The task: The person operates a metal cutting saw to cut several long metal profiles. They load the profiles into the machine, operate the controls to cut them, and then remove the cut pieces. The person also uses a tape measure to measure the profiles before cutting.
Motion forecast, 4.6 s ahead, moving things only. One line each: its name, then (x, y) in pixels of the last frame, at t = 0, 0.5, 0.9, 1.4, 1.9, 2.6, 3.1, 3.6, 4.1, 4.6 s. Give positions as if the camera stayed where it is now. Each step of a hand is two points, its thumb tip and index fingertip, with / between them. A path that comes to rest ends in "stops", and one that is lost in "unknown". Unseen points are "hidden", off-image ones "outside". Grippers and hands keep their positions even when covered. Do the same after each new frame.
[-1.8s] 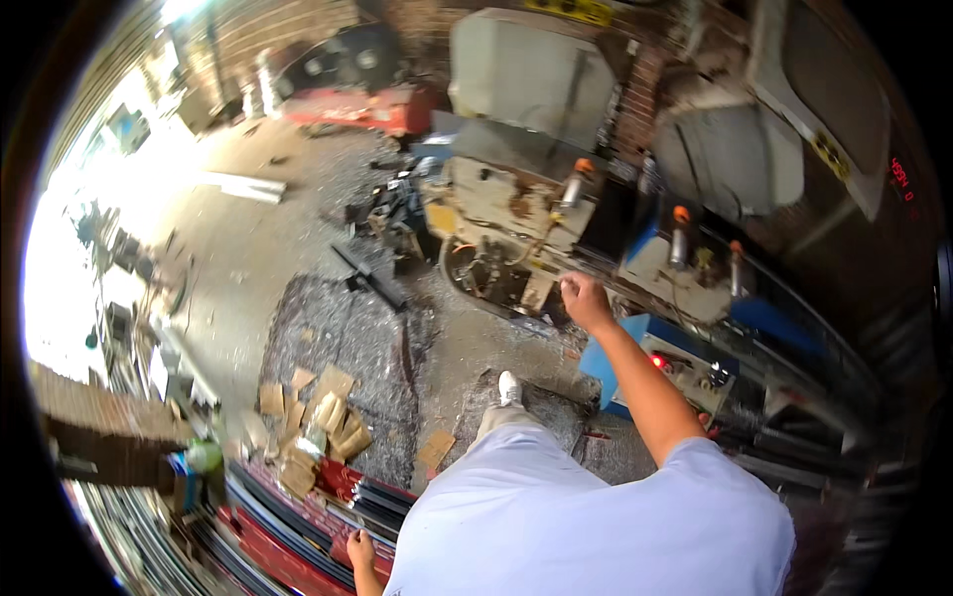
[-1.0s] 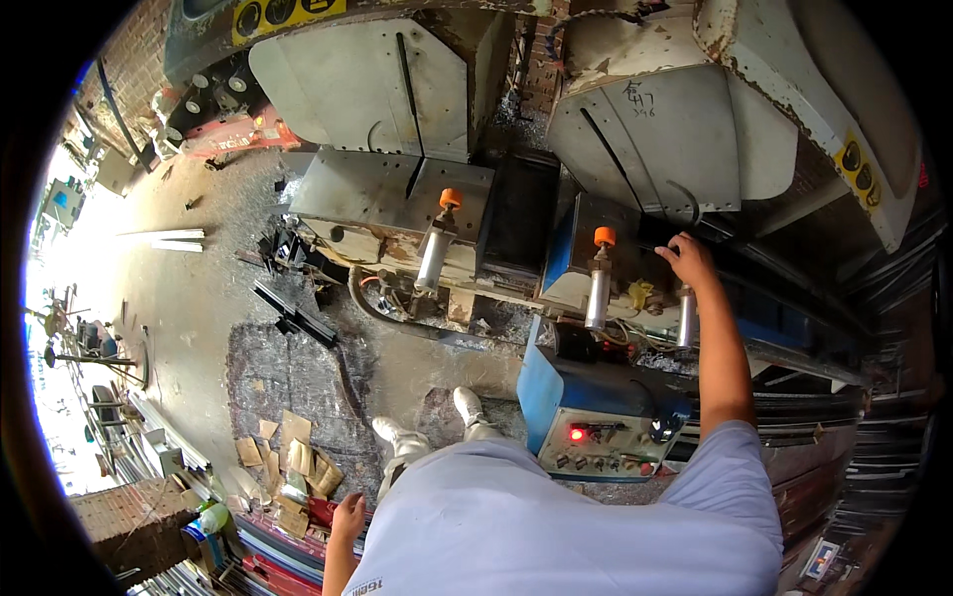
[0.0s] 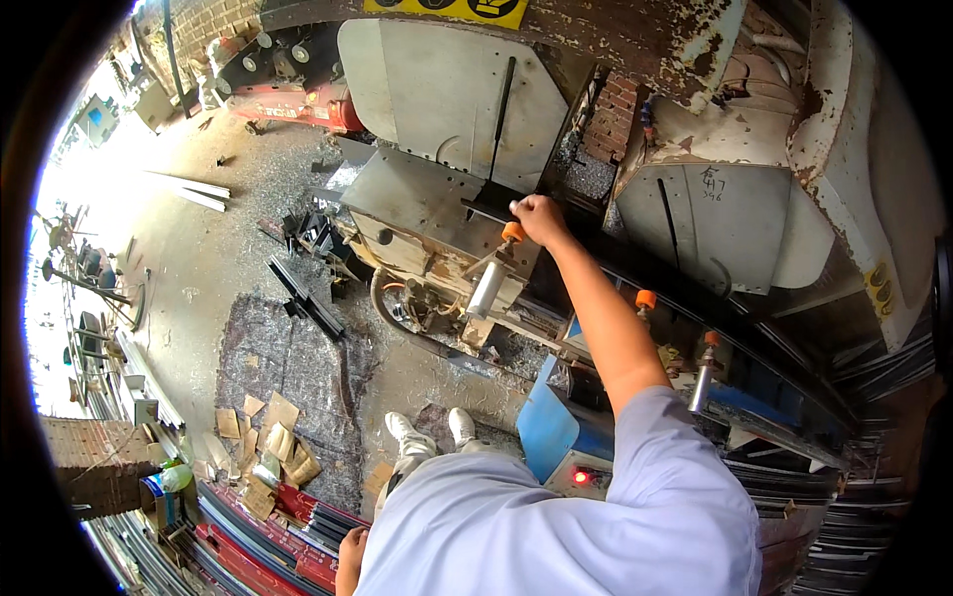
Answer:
long black metal profile: (677, 294) (668, 282) (666, 281) (615, 206) (679, 239) (690, 234) (691, 237) (675, 268) (665, 277) (683, 290)
left hand: (363, 531)/(363, 528) (372, 524)/(372, 515) (360, 503)/(356, 495) (388, 517)/(386, 514) (417, 528)/(415, 527) (430, 524)/(426, 525) (427, 524)/(422, 525) (499, 423)/(508, 401) (569, 266)/(619, 208) (569, 259)/(601, 201)
right hand: (509, 202)/(519, 211) (572, 250)/(584, 217) (573, 249)/(586, 214) (594, 234)/(608, 201) (586, 231)/(597, 208) (594, 226)/(603, 205) (589, 230)/(594, 207) (582, 239)/(597, 206) (573, 248)/(580, 232) (576, 245)/(584, 232)

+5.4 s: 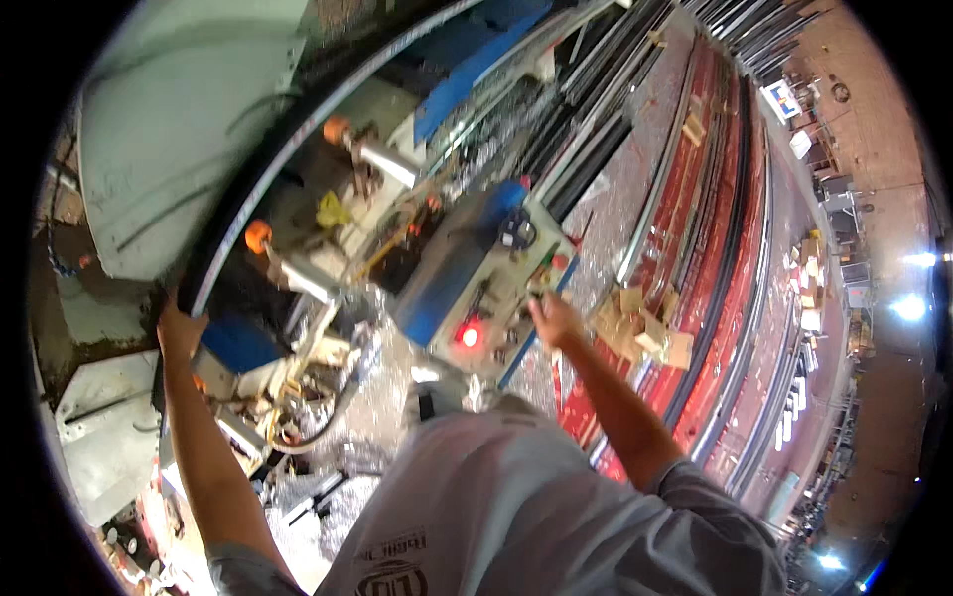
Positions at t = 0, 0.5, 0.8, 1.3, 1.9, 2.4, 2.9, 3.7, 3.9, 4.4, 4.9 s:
long black metal profile: (305, 119) (369, 51) (346, 73) outside stops
left hand: (197, 318)/(174, 283) (203, 317)/(177, 276) (222, 307)/(192, 279) (439, 477)/(420, 471) (489, 469)/(476, 462) (487, 491)/(477, 489) (492, 479)/(476, 476) (503, 485)/(488, 484) stops
right hand: (533, 302)/(543, 301) (543, 275)/(531, 301) (541, 272)/(525, 301) (526, 267)/(521, 300) (521, 270)/(514, 303) (522, 266)/(516, 301) (525, 265)/(520, 302) (540, 287)/(541, 282) (532, 274)/(529, 254) (527, 268)/(528, 259) (537, 261)/(542, 257)

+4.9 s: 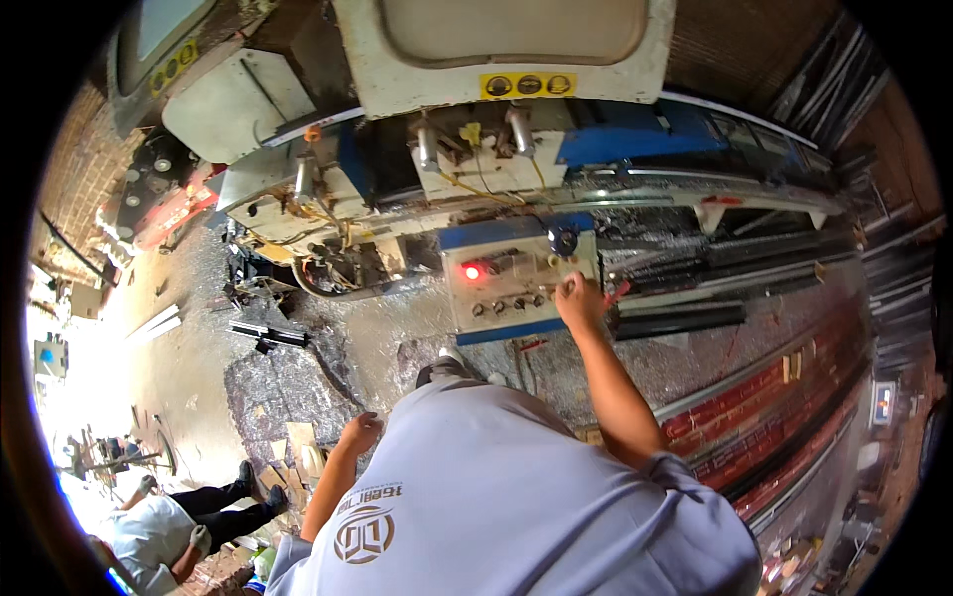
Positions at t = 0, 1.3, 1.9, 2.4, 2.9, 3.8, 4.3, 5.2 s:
long black metal profile: (685, 98) (471, 65) (566, 54) (614, 72) (659, 91) (670, 102) stops
left hand: (379, 424)/(375, 415) (367, 123)/(370, 97) (366, 122)/(369, 96) (358, 127)/(362, 96) (362, 124)/(366, 94) (373, 129)/(366, 98) (376, 117)/(353, 77) (384, 432)/(377, 419)
right hand: (564, 285)/(570, 287) (556, 319)/(558, 318) (493, 88)/(497, 84) (542, 110)/(539, 103) (608, 114)/(602, 110) (578, 171)/(582, 167) (550, 314)/(555, 315) (503, 306)/(515, 318)

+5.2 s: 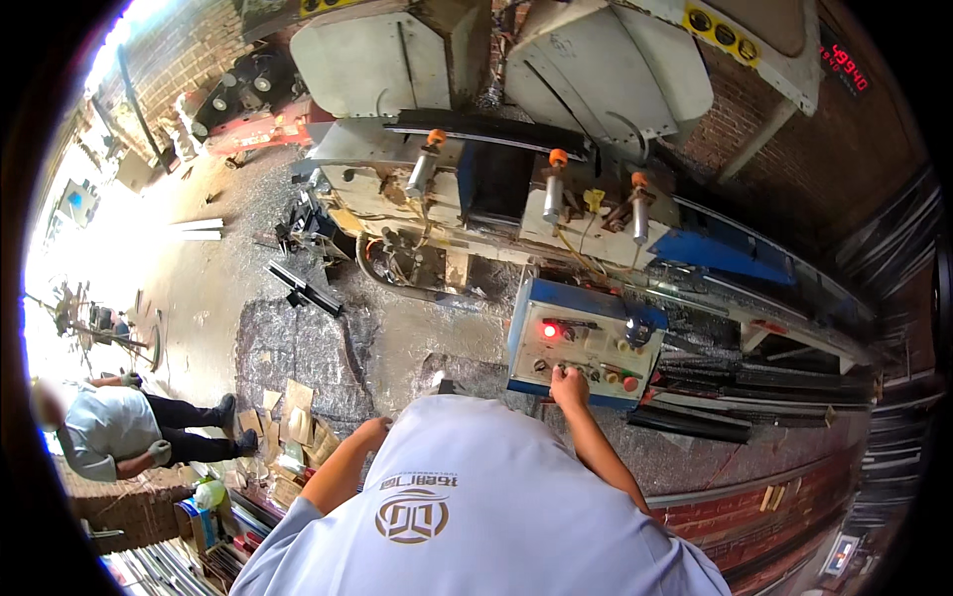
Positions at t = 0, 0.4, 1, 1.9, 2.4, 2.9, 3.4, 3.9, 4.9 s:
left hand: (396, 439)/(391, 423) (383, 397)/(376, 385) (347, 402)/(342, 396) (344, 411)/(339, 405) (352, 404)/(348, 398) (349, 416)/(344, 408) (350, 417)/(346, 411) (358, 434)/(352, 430) (356, 429)/(350, 424)
right hand: (556, 366)/(561, 380) (567, 369)/(569, 381) (568, 366)/(570, 377) (564, 368)/(568, 379) (566, 369)/(569, 379) (565, 369)/(568, 379) (570, 364)/(577, 367) (582, 355)/(585, 368) (581, 356)/(591, 366)

